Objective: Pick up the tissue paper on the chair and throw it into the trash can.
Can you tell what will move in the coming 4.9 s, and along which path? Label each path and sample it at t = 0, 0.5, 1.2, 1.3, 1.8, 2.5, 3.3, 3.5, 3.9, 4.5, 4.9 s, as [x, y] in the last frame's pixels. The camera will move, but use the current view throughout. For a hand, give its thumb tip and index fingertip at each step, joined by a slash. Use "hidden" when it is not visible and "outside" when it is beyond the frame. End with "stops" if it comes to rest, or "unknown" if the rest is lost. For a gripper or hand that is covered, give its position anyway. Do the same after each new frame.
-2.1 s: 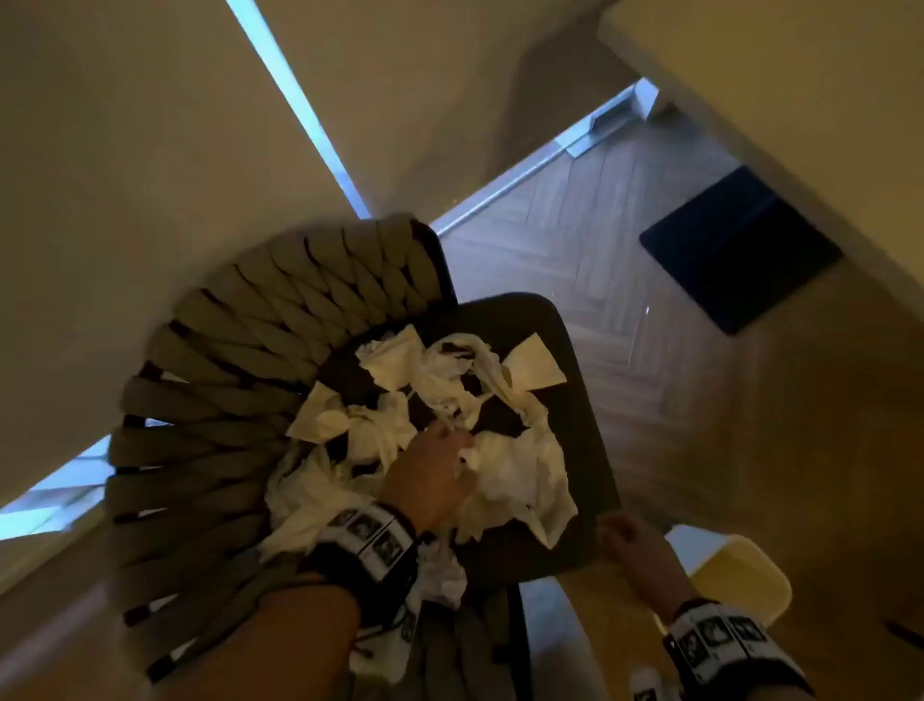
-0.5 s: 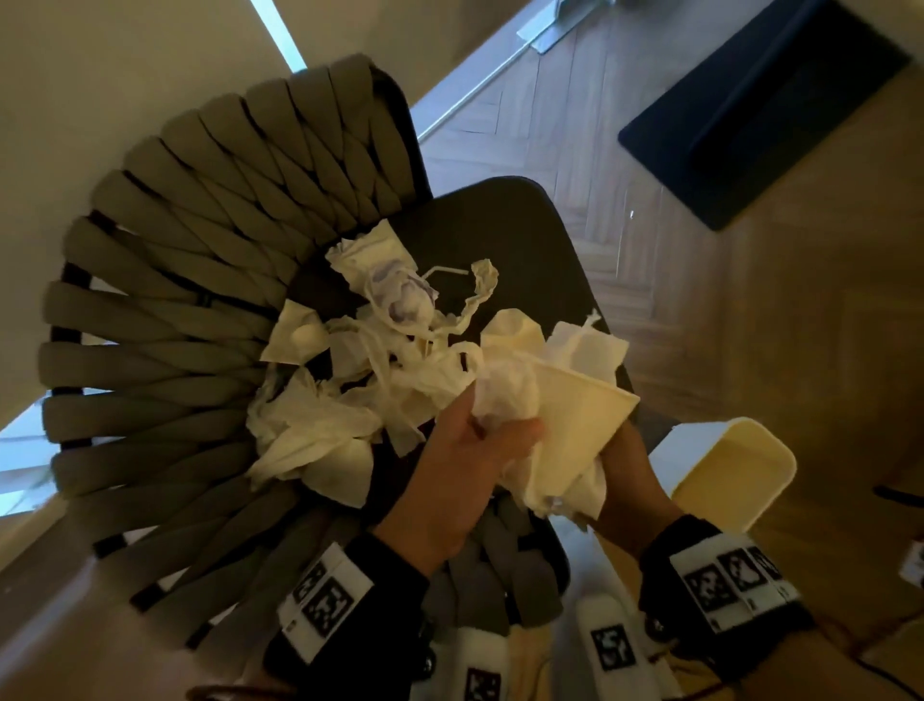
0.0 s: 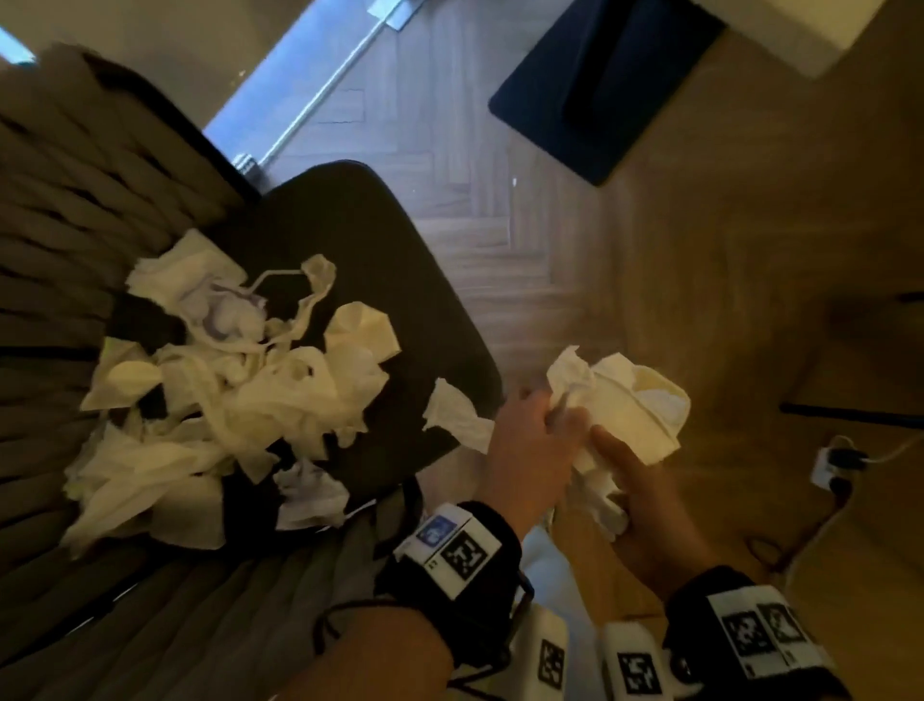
bunch of white tissues: [614, 412] [691, 414] hidden hidden hidden hidden hidden hidden hidden hidden hidden
folded rounded tissue: [361, 335] [361, 335] [361, 335] [361, 335] [367, 335] [340, 340] [421, 328] [426, 343] [441, 353] [476, 352] [466, 356]
long twisted tissue: [296, 397] [296, 397] [296, 397] [296, 397] [296, 397] [296, 397] [296, 397] [296, 397] [296, 397] [372, 373] [381, 365]
left hand: [584, 403]/[576, 404] [604, 446]/[604, 442] [522, 356]/[525, 355] [472, 340]/[468, 334] [371, 372]/[363, 297] [311, 325]/[310, 307] [321, 352]/[324, 343] [345, 447]/[346, 392] [358, 431]/[363, 421] [355, 410]/[336, 347] [360, 383]/[351, 373]
right hand: [595, 431]/[576, 409] [676, 415]/[690, 421] [543, 373]/[540, 371] [501, 356]/[498, 353] [386, 357]/[389, 307] [350, 317]/[346, 329] [407, 337]/[426, 321] [416, 351]/[435, 330] [432, 362]/[450, 338] [469, 361]/[479, 340] [460, 367]/[472, 339]

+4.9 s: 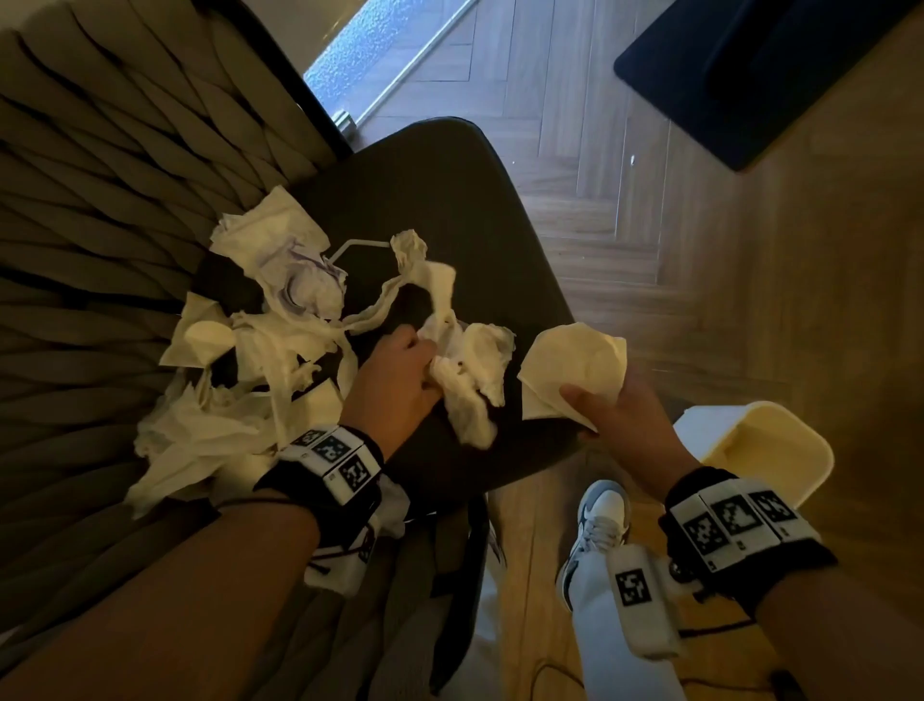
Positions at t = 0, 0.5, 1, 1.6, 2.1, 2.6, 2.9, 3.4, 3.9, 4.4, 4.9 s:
folded rounded tissue: [573, 371] [595, 382] [619, 395] [909, 505] [784, 523] hidden hidden hidden hidden hidden hidden
long twisted tissue: [465, 361] [526, 366] [504, 368] [907, 510] [803, 452] [834, 432] hidden hidden hidden hidden hidden
crumpled white tissue: [267, 231] [267, 231] [267, 231] [267, 231] [267, 231] [267, 231] [267, 231] [267, 231] [276, 246] [294, 266] [413, 201]
crumpled bluish-white paper ball: [305, 283] [305, 283] [305, 283] [305, 283] [305, 283] [305, 283] [305, 283] [305, 283] [305, 283] [305, 283] [332, 291]
left hand: [443, 383]/[433, 370] [519, 362]/[533, 307] [476, 363]/[484, 333] outside [788, 466]/[788, 460] [760, 449]/[752, 454] [580, 325]/[580, 325] [383, 274]/[369, 231] [399, 355]/[405, 338] [249, 328]/[258, 312] [348, 322]/[302, 267]
right hand: [566, 386]/[583, 350] [579, 397]/[586, 370] [611, 410]/[621, 377] [847, 513]/[845, 517] [749, 530]/[764, 532] [766, 463]/[762, 458] [599, 349]/[593, 343] [435, 282]/[428, 271] [285, 309]/[233, 233] [274, 285]/[256, 243] [361, 218]/[362, 208]

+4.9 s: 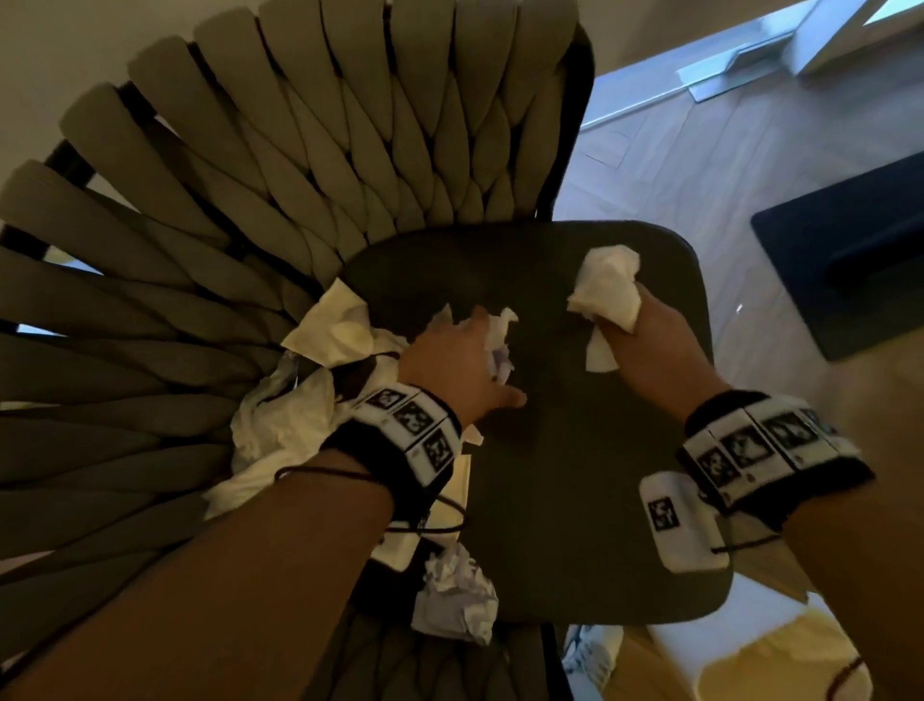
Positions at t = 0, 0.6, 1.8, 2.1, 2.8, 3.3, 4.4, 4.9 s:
crumpled white tissue: [606, 293] [783, 546] hidden hidden hidden hidden hidden hidden
crumpled bluish-white paper ball: [494, 347] [776, 455] [791, 632] [767, 633] [767, 633] [767, 633] hidden hidden
large wad of white tissues: [289, 434] [289, 434] [289, 434] [289, 434] [289, 434] [289, 434] [387, 414] [365, 403]
left hand: [524, 399]/[483, 316] [837, 536]/[813, 435] outside/[819, 651] [827, 646]/[817, 648] outside [798, 676]/[794, 677] [414, 417]/[423, 403] [384, 375]/[376, 355]
right hand: [597, 311]/[590, 296] [814, 580]/[798, 559] outside outside outside outside [433, 519]/[449, 456] [445, 472]/[451, 454]

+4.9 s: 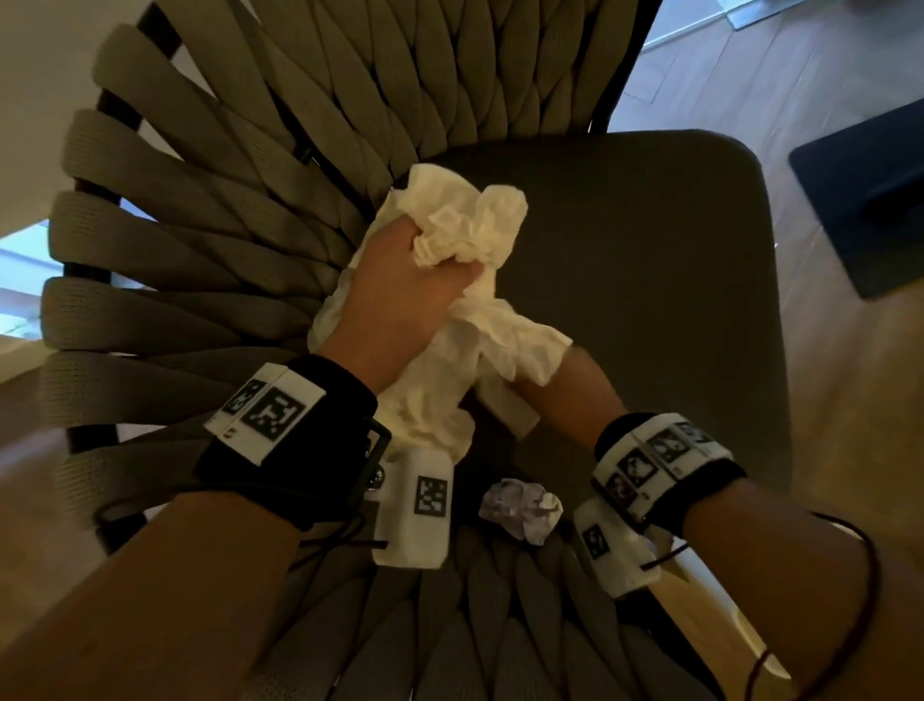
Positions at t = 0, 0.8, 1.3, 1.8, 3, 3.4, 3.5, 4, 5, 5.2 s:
large wad of white tissues: [448, 296] [655, 357] [764, 353] [735, 352] [748, 387] outside outside outside outside hidden
left hand: [484, 251]/[481, 225] [638, 340]/[633, 320] [519, 340]/[512, 296] [725, 315]/[722, 309] [575, 486]/[561, 469] outside outside outside [910, 579]/[899, 582] [875, 480]/[869, 482]
right hand: [514, 378]/[515, 365] [636, 340]/[626, 304] [740, 324]/[750, 300] [738, 301]/[707, 299] [732, 358]/[738, 328] outside outside [854, 652]/[853, 662] [860, 593]/[851, 586] [815, 512]/[809, 499]

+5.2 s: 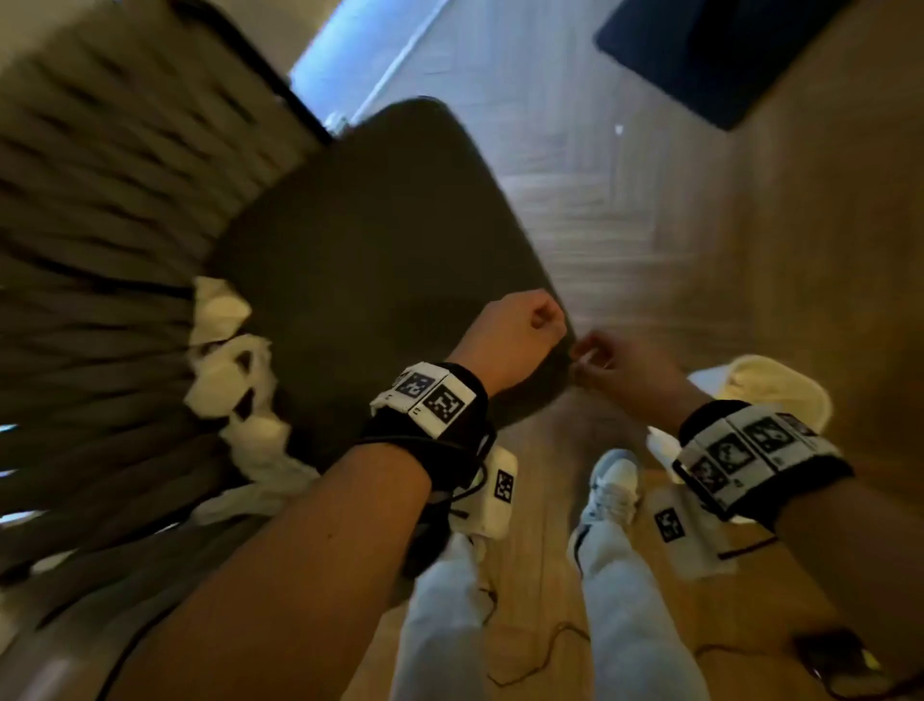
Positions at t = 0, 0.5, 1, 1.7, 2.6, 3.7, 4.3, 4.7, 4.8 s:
small bunch of folded tissues: [218, 311] [218, 311] [220, 311] [280, 313] [340, 298] [424, 307] [791, 391] [848, 471] [838, 475]
flat white tissue: [260, 470] [260, 470] [260, 470] [260, 470] [260, 470] [305, 424] [706, 342] [856, 448] [827, 449]
left hand: [566, 326]/[570, 329] [235, 355]/[209, 332] [256, 363]/[232, 349] [206, 312]/[208, 333] [294, 309]/[293, 275] [295, 437]/[319, 419] [763, 404]/[766, 351] [868, 475]/[867, 441] [829, 459]/[822, 426]
right hand: [570, 370]/[574, 360] [282, 357]/[286, 340] [222, 315]/[219, 271] [314, 289]/[323, 284] [320, 303]/[339, 284] [393, 313]/[409, 289] [759, 389]/[764, 371] [835, 478]/[842, 472] [819, 473]/[825, 479]

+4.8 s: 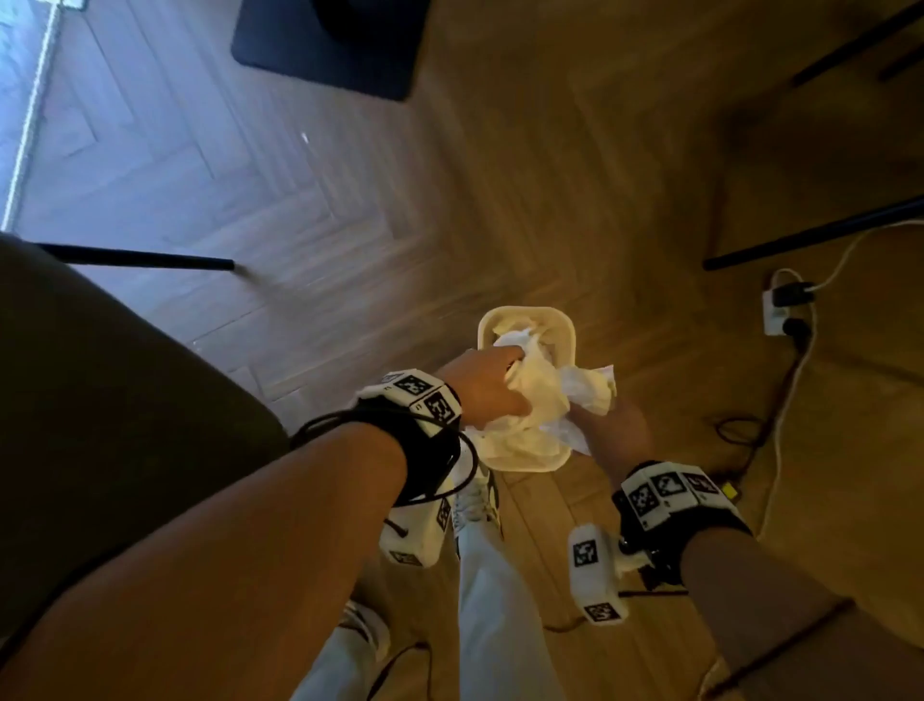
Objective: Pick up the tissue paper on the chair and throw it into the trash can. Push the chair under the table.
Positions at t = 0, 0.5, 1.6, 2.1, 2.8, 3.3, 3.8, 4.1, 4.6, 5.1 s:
woven-back chair: [101, 419] [101, 419] [101, 419] [101, 419] [101, 419] [178, 468] [180, 449] [200, 397] [212, 284] [226, 172]
small bunch of folded tissues: [585, 390] [539, 350] hidden hidden hidden hidden hidden hidden hidden hidden
left hand: [534, 406]/[528, 368] [538, 387]/[511, 345] unknown
right hand: [558, 407]/[574, 402] [515, 423]/[534, 418] unknown

